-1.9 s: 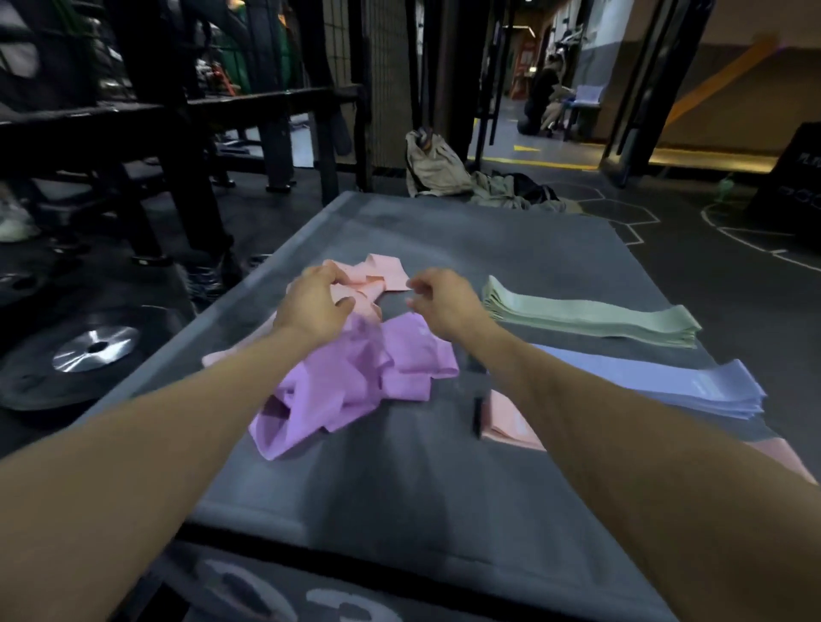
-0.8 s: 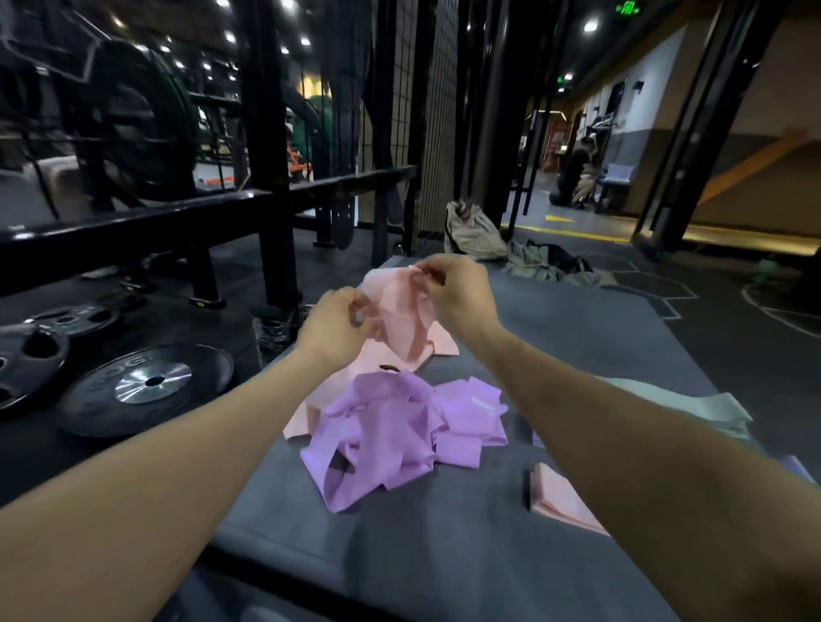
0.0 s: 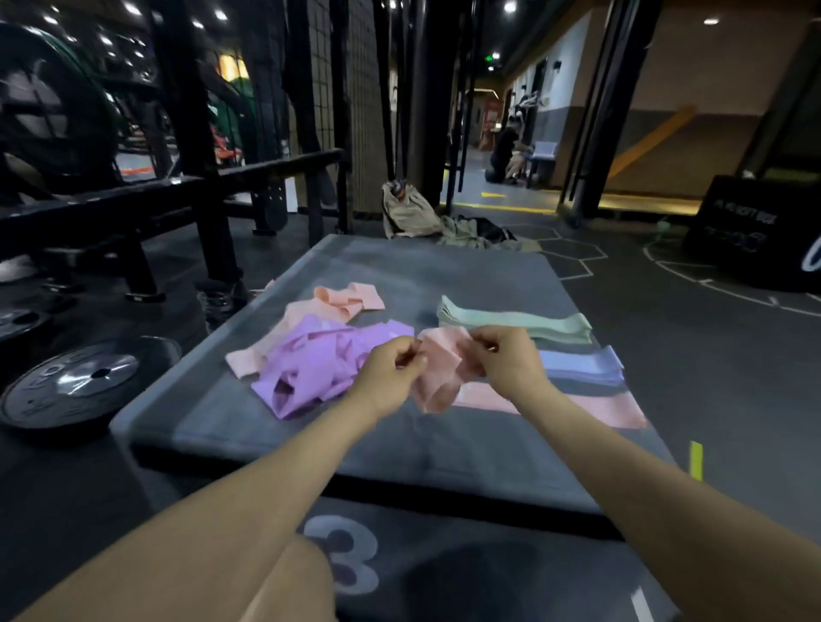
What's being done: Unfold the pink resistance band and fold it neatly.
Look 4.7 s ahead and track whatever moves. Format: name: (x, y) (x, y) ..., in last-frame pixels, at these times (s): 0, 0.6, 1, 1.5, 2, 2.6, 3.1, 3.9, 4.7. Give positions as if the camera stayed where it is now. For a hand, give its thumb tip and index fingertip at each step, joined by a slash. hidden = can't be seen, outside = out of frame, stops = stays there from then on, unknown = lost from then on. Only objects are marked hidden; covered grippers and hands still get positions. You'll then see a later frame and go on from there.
pink resistance band: (443, 365) (450, 417) (451, 421) (470, 391) (505, 353) (513, 336) (535, 358) (516, 390) (518, 409)
left hand: (421, 358)/(430, 356) (442, 391)/(448, 395) (449, 396)/(446, 404) (477, 376)/(487, 358) (512, 346)/(518, 346) (492, 362)/(513, 363) (525, 385)/(517, 403) (448, 361)/(446, 360) (451, 378)/(441, 365)
right hand: (467, 344)/(459, 359) (456, 380)/(461, 397) (468, 392)/(468, 397) (491, 351)/(480, 347) (550, 261)/(538, 265) (596, 232)/(581, 237) (647, 276)/(634, 279) (653, 386)/(643, 387) (639, 408)/(646, 396)

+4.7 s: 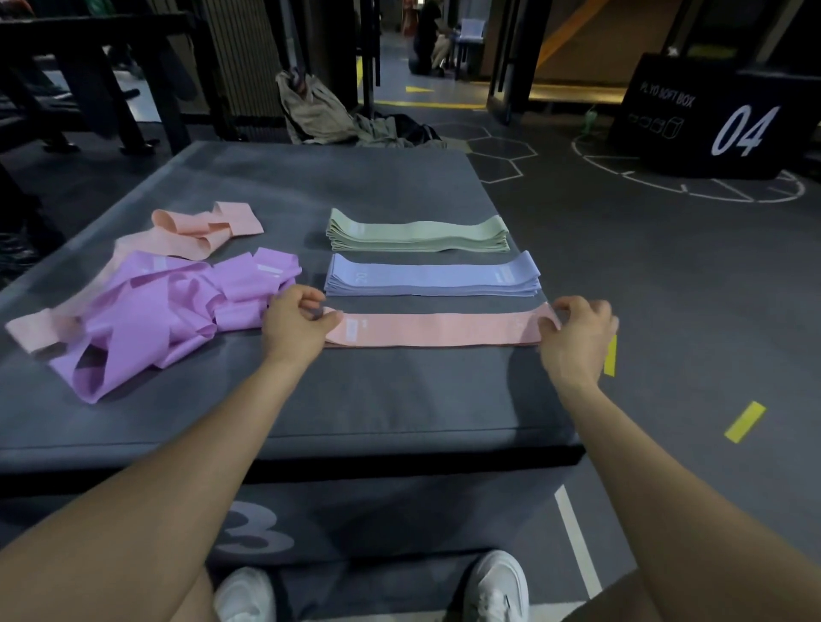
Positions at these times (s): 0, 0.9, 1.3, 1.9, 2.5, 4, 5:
pink resistance band: (209, 223) (209, 223) (209, 223) (209, 223) (209, 223) (218, 151) (297, 286)
left hand: (339, 311)/(324, 296) (347, 351)/(345, 302) (449, 342)/(446, 288) (452, 331)/(451, 293) (218, 238)/(218, 217) (177, 181)/(164, 187) (223, 279)/(241, 295)
right hand: (554, 317)/(561, 303) (423, 344)/(418, 306) (495, 351)/(492, 306) (497, 327)/(494, 296) (260, 237)/(260, 221) (238, 105)/(233, 109) (394, 161)/(379, 183)

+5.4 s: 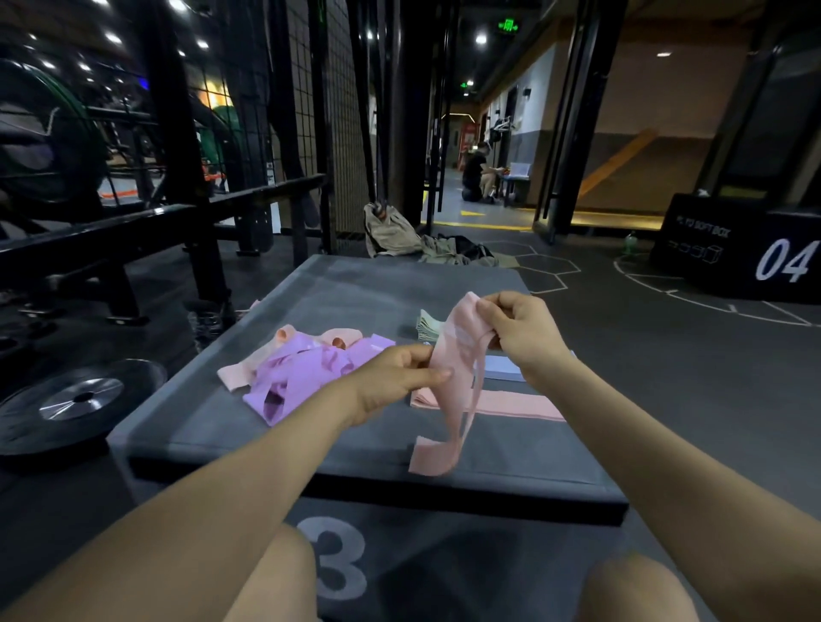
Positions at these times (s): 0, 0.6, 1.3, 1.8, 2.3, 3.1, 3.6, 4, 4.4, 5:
pink resistance band: (458, 378) (425, 416) (460, 407) (461, 428) (440, 413) (507, 390) (463, 345) (460, 366) (479, 394) (497, 405)
left hand: (447, 375)/(458, 368) (429, 340)/(432, 350) (438, 351)/(451, 341) (471, 387)/(465, 347) (447, 322)/(442, 326) (504, 309)/(502, 284) (424, 275)/(427, 272) (394, 337)/(390, 323) (395, 358)/(398, 348) (415, 369)/(412, 376)
right hand: (481, 301)/(471, 315) (458, 340)/(449, 335) (465, 316)/(462, 326) (475, 331)/(477, 336) (474, 320)/(472, 341) (504, 291)/(511, 280) (485, 393)/(488, 384) (543, 405)/(549, 417) (570, 411)/(580, 420) (590, 388)/(593, 386)

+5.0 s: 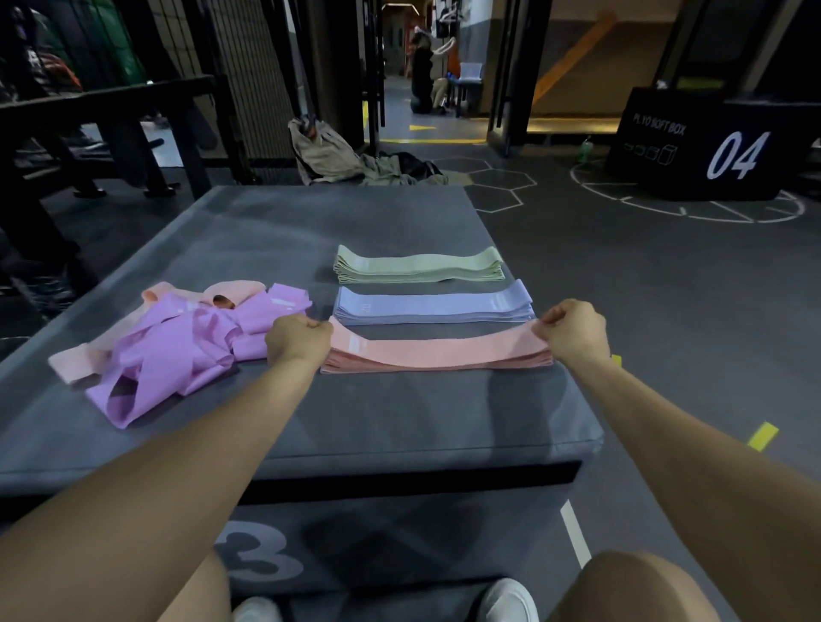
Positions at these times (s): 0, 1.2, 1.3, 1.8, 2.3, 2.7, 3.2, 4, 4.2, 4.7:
pink resistance band: (436, 351) (430, 352) (429, 353) (430, 352) (418, 356) stops
pink resistance band: (223, 292) (223, 292) (223, 292) (223, 292) (223, 292) (223, 292) (203, 278) (207, 220) (256, 301) (311, 388)
left hand: (322, 325)/(321, 334) (326, 346)/(332, 342) (328, 344)/(330, 342) (343, 346)/(340, 328) (312, 328)/(317, 319) (187, 296)/(187, 281) (169, 294)/(163, 281) (138, 149)/(142, 136) (205, 212)/(219, 197) (241, 314)/(248, 314)
right hand: (538, 324)/(542, 322) (419, 368)/(421, 337) (425, 365)/(426, 337) (422, 367)/(421, 336) (371, 325)/(369, 306) (242, 295)/(252, 288) (204, 257)/(204, 260) (200, 83)/(195, 99) (246, 157)/(265, 190) (312, 305)/(323, 320)

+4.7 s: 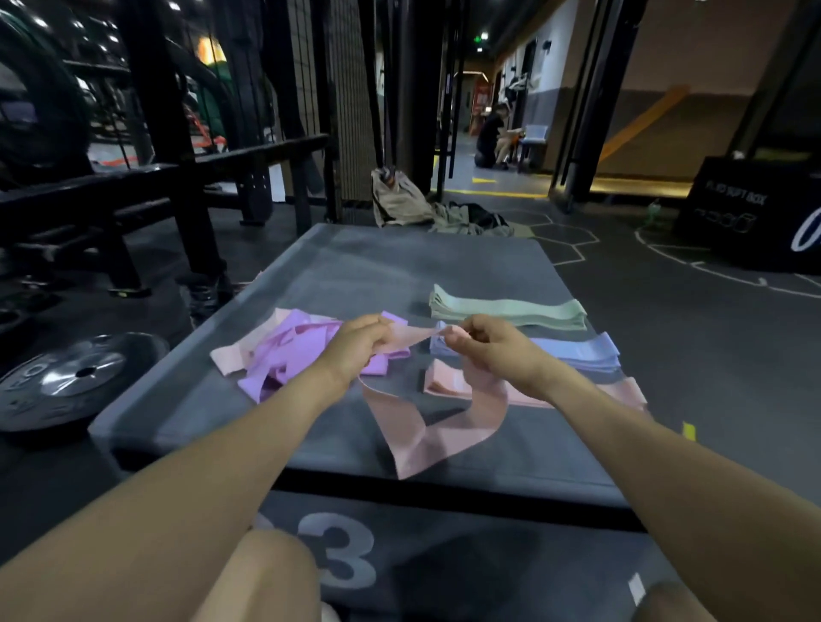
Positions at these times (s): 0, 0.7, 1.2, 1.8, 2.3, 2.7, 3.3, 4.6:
pink resistance band: (434, 404) (434, 387) (461, 409) (470, 417) (473, 420) (463, 426) (455, 409) (482, 340)
left hand: (383, 335)/(396, 335) (386, 328)/(388, 323) (415, 353)/(414, 354) (472, 360)/(476, 374) (472, 379)/(477, 368) (499, 388)/(488, 369) (463, 354)/(465, 352) (490, 233)/(495, 224)
right hand: (445, 334)/(453, 347) (470, 349)/(478, 348) (515, 352)/(508, 344) (510, 377)/(496, 359) (493, 369)/(497, 372) (498, 361)/(496, 366) (488, 353)/(491, 355) (517, 215)/(518, 215)

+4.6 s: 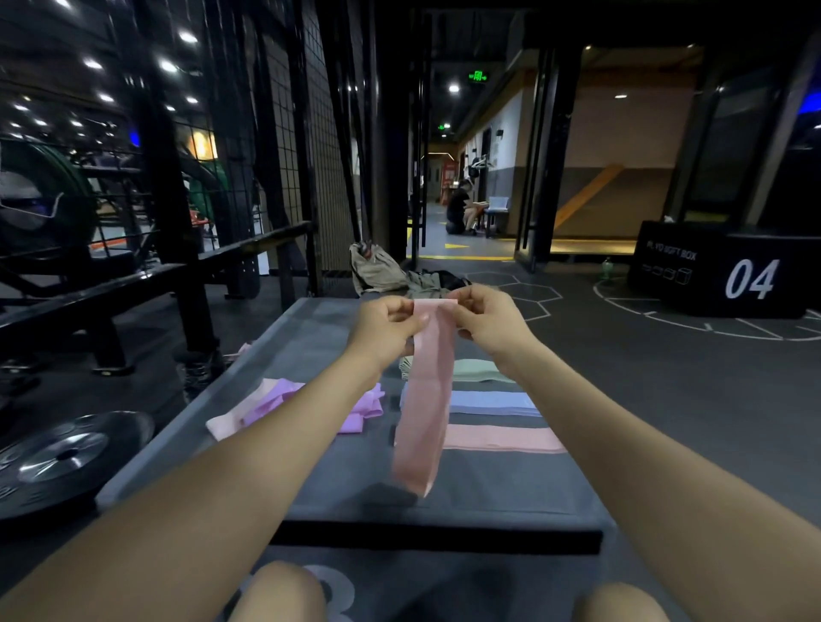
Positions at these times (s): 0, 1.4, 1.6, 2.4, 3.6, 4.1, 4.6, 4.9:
pink resistance band: (426, 395) (434, 417) (428, 431) (435, 432) (443, 410) (461, 431) (437, 438) (423, 437)
left hand: (424, 317)/(426, 312) (390, 328)/(390, 329) (404, 329)/(399, 334) (454, 381)/(442, 372) (382, 382)/(381, 382) (456, 416)/(446, 404) (397, 352)/(405, 342) (427, 348)/(428, 326)
right hand: (442, 304)/(443, 304) (428, 368)/(428, 371) (434, 375)/(435, 377) (458, 372)/(453, 376) (513, 375)/(500, 371) (466, 363)/(457, 360) (452, 407)/(453, 398) (438, 341)/(439, 340)

